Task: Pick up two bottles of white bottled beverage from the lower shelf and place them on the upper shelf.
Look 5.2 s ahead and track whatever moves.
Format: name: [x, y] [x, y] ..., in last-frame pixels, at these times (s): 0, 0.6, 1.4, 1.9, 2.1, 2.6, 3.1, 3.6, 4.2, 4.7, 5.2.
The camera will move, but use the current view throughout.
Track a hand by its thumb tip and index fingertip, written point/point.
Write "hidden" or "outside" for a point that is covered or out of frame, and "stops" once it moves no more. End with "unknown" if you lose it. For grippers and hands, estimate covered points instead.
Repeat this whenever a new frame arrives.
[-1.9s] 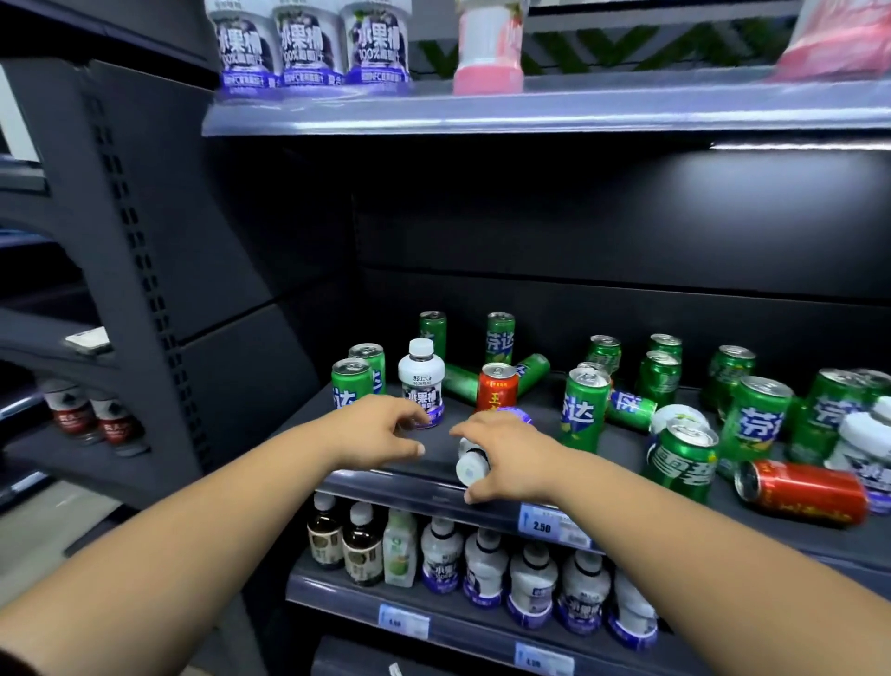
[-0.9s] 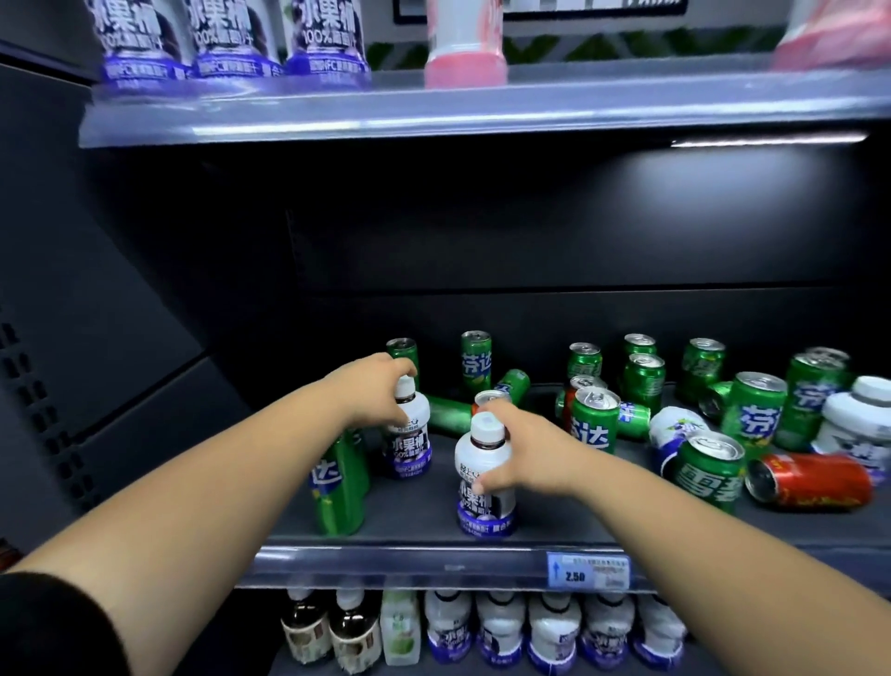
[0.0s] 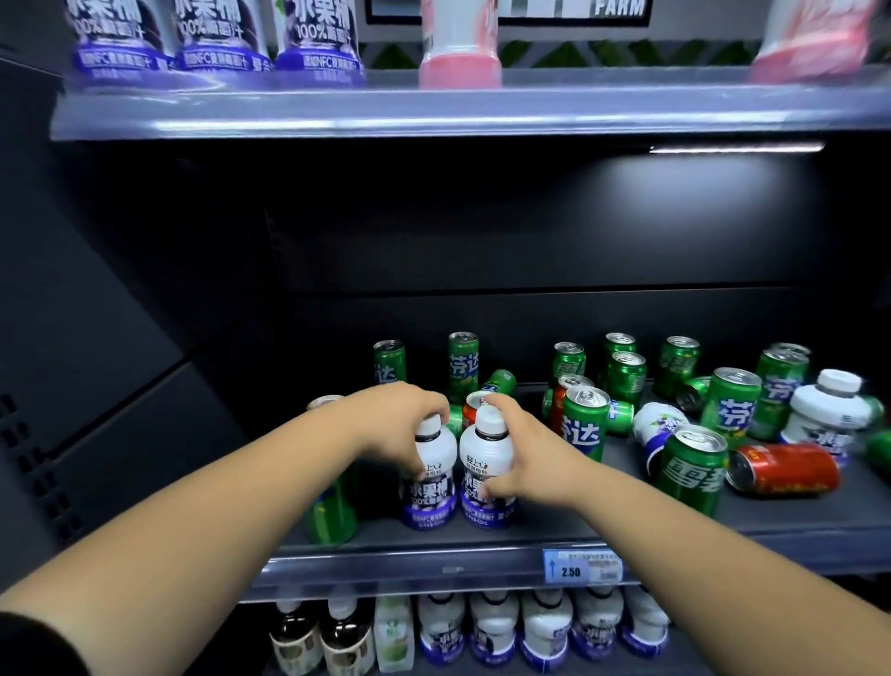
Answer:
white bottle with purple label: [487, 470] [509, 438] outside outside outside outside outside stops
white bottle with purple label: [430, 474] [437, 447] [756, 122] outside outside outside outside stops
white bottle with pink label: [459, 35] [459, 35] [459, 35] [459, 35] [459, 35] [459, 35] [459, 35] [459, 35] [459, 35] outside outside
white bottle with pink label: [816, 33] [816, 33] [816, 33] [816, 33] [816, 33] [816, 33] [816, 33] [816, 33] [816, 33] outside outside
left hand: [421, 476]/[441, 423] [446, 456]/[460, 362] [747, 123]/outside outside outside [647, 6]/outside [634, 31]/outside [635, 25]/outside outside [507, 33]/outside outside
right hand: [478, 493]/[474, 399] [495, 452]/[504, 357] [872, 113]/outside outside outside outside [723, 19]/outside [775, 29]/outside [764, 36]/outside [747, 36]/outside [748, 39]/outside

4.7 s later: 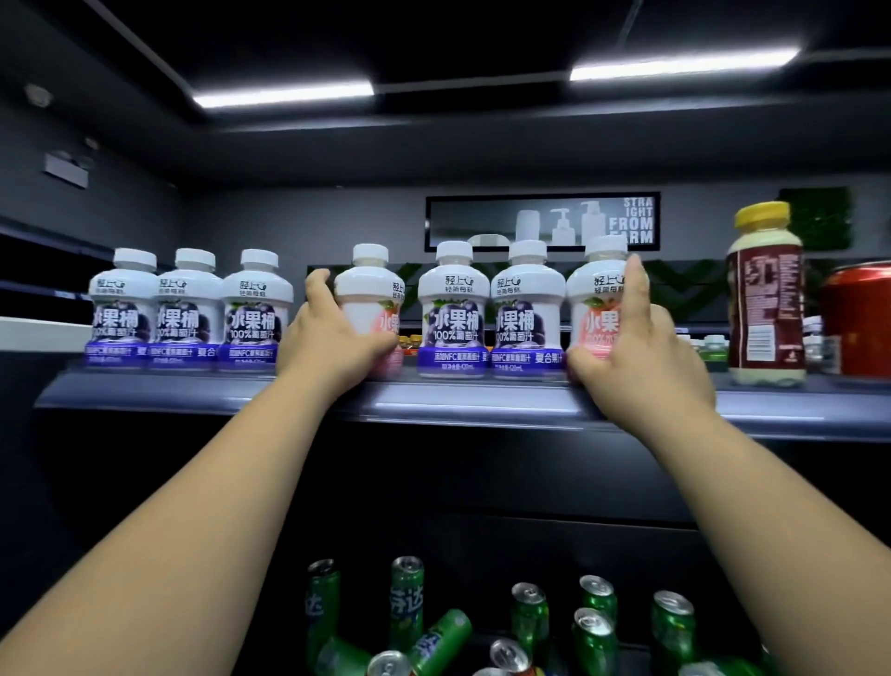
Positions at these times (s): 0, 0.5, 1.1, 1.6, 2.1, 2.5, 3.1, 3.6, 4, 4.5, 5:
white bottle with pink label: [369, 309] [394, 308] [372, 277] [540, 285] outside hidden outside outside outside outside outside
white bottle with pink label: [601, 305] [628, 307] [627, 274] [727, 299] hidden hidden outside outside outside outside outside
left hand: [391, 333]/[324, 271] [393, 314]/[334, 274] [408, 317]/[331, 244] [575, 350]/[513, 257] outside unknown
right hand: [578, 344]/[641, 255] [579, 346]/[642, 253] [583, 320]/[673, 224] [629, 369]/[734, 276] outside unknown

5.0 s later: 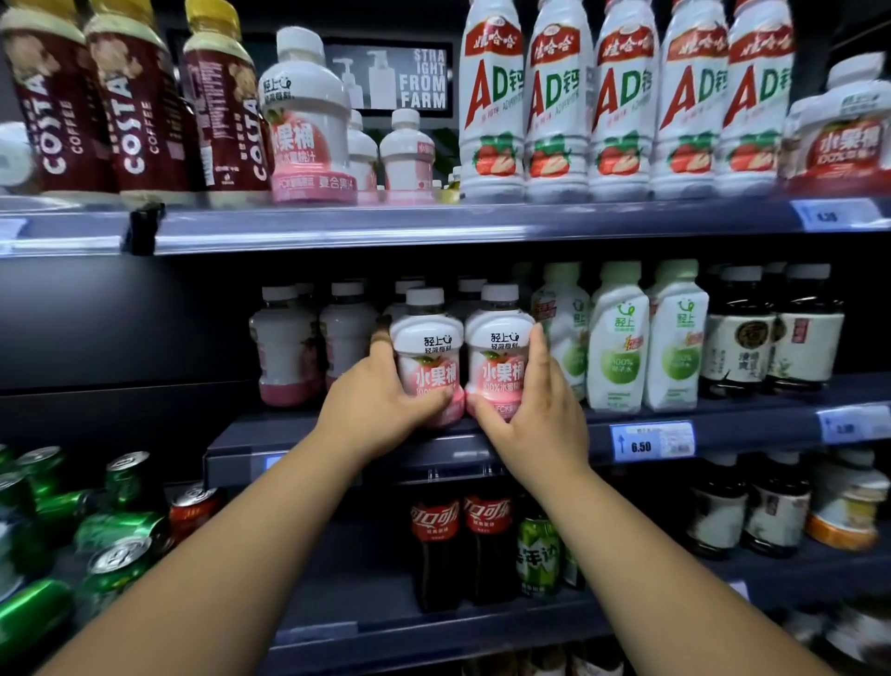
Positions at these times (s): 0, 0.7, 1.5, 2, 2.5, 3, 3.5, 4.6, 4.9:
left hand: [454, 388]/[397, 355] [428, 404]/[388, 364] [385, 424]/[376, 378] outside outside outside outside outside outside
right hand: [472, 397]/[540, 323] [477, 396]/[536, 328] [449, 424]/[486, 352] outside outside outside outside outside outside

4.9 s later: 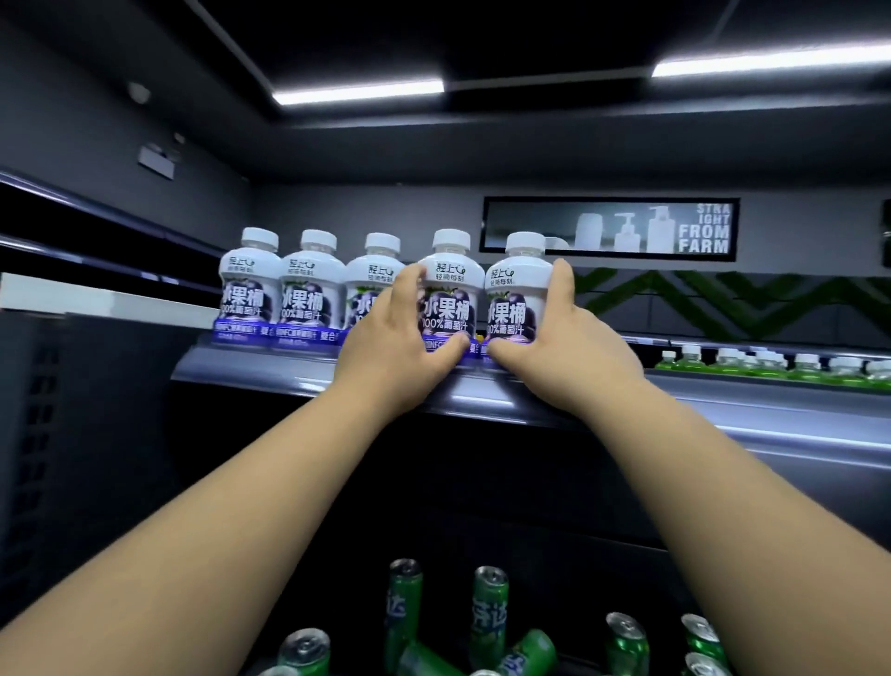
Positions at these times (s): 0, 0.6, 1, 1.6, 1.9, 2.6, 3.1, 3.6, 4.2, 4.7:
white bottle with purple label: [519, 298] [505, 299] [509, 301] [503, 296] stops
left hand: [463, 336]/[421, 261] [445, 328]/[402, 267] [444, 328]/[403, 267] [442, 332]/[411, 270] [457, 424]/[435, 349] outside outside outside outside outside
right hand: [493, 338]/[562, 255] [485, 338]/[552, 252] [486, 338]/[551, 294] [472, 340]/[553, 259] [457, 453]/[483, 354] outside outside outside outside outside

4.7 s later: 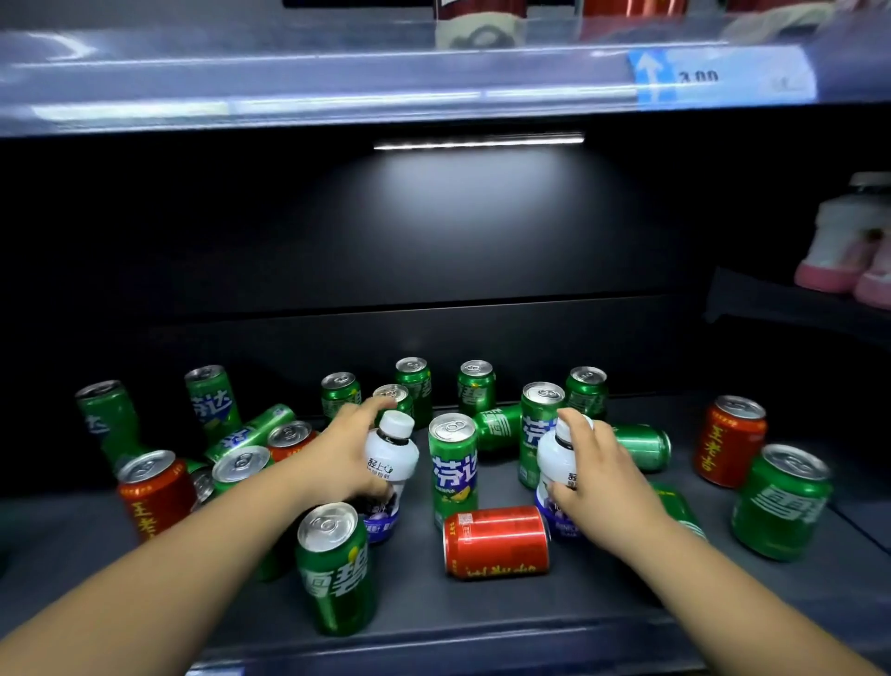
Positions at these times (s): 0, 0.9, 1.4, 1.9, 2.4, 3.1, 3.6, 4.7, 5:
white bottle with purple label: [386, 474] [384, 427] [190, 371] outside outside outside outside outside outside
white bottle with purple label: [564, 477] [520, 403] [460, 385] outside outside outside outside outside outside
left hand: [389, 495]/[399, 408] [409, 450]/[399, 368] [284, 389]/[150, 140] outside outside outside outside outside outside
right hand: [550, 485]/[560, 414] [494, 414]/[540, 298] [404, 399]/[501, 148] unknown

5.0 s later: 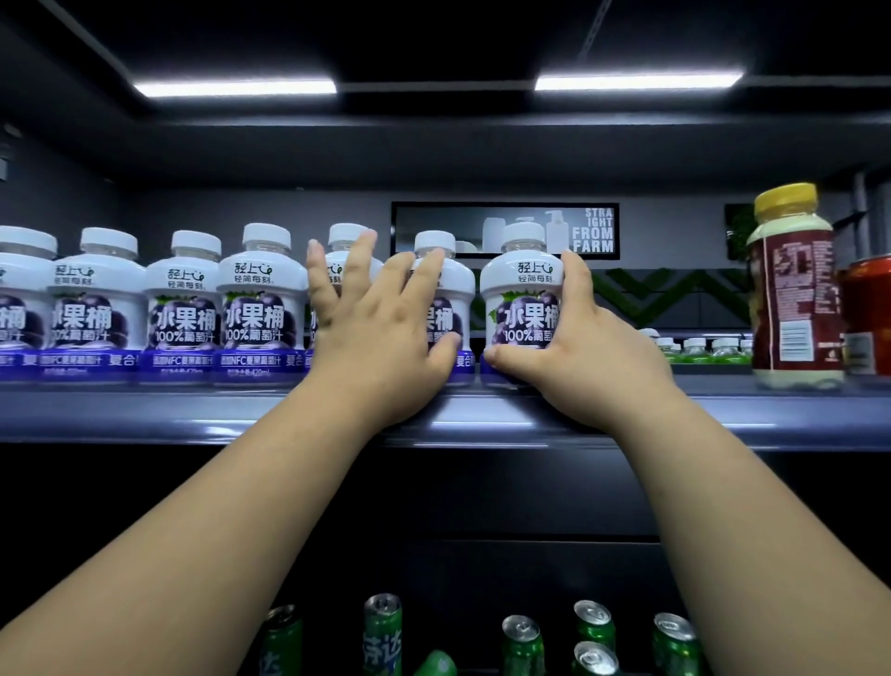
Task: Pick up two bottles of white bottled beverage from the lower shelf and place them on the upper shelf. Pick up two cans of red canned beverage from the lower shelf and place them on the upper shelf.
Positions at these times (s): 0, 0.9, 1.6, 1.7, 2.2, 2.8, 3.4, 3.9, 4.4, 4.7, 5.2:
left hand: [456, 323]/[434, 237] [460, 329]/[432, 245] [453, 323]/[429, 242] [452, 326]/[428, 245] [458, 334]/[429, 246] [486, 473]/[456, 366] outside outside outside outside outside
right hand: [488, 346]/[568, 243] [483, 348]/[563, 246] [486, 347]/[569, 244] [484, 347]/[566, 240] [488, 329]/[554, 240] [502, 481]/[520, 363] outside outside outside outside outside

